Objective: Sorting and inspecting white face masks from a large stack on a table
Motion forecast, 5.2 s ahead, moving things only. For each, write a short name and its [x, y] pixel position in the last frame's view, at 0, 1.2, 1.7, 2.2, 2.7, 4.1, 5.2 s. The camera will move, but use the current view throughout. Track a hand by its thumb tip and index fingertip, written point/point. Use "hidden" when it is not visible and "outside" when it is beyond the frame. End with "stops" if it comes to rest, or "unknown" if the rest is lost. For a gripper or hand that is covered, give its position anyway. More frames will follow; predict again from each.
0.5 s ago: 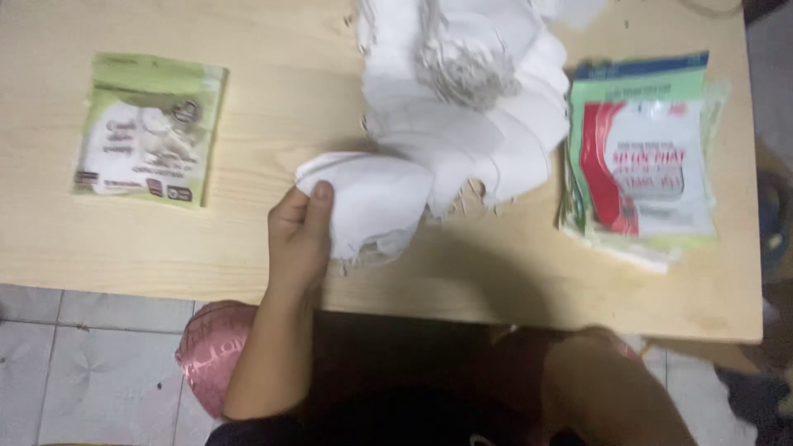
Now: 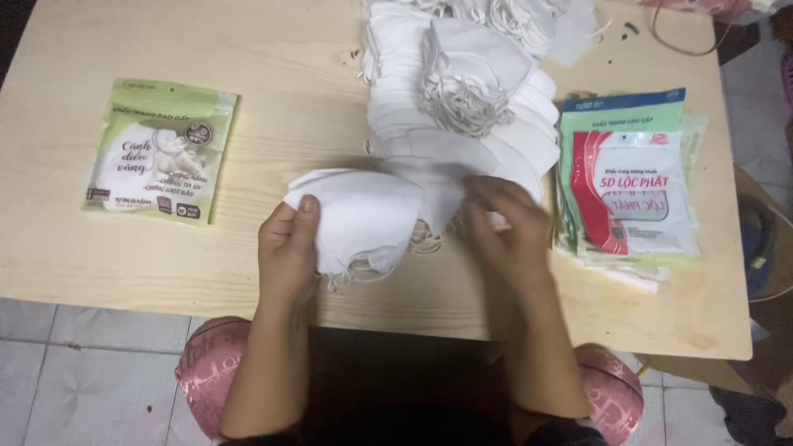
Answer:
small stack of white face masks: [359, 221] [355, 222] [345, 214] [329, 209] [364, 227] [352, 221] [350, 218]
white folded face mask: [440, 192] [430, 202] [430, 213] [421, 226] [440, 246] hidden hidden
white folded face mask: hidden hidden hidden hidden [424, 181] [429, 195] [451, 209]
left hand: [310, 194]/[326, 186] [304, 199]/[320, 189] [297, 195]/[312, 186] [276, 197]/[293, 193] [329, 210]/[344, 200] [316, 208]/[335, 207] [313, 205]/[325, 194]
right hand: [469, 201]/[471, 183] [431, 207]/[445, 185] [460, 193]/[477, 184] [436, 216]/[440, 207] [472, 215]/[478, 210] [432, 201]/[447, 178] [492, 211]/[504, 200]

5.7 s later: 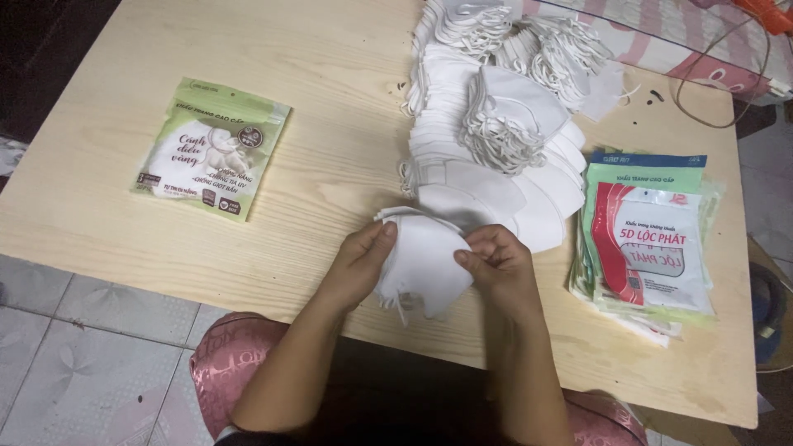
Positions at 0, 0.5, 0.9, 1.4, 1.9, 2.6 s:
small stack of white face masks: [406, 254] [417, 260] [423, 255] [423, 261] stops
right hand: [460, 255]/[469, 241] [451, 247]/[459, 243] [481, 247]/[488, 247] [461, 246]/[468, 243] [481, 243]/[487, 242] [470, 246]/[477, 245]

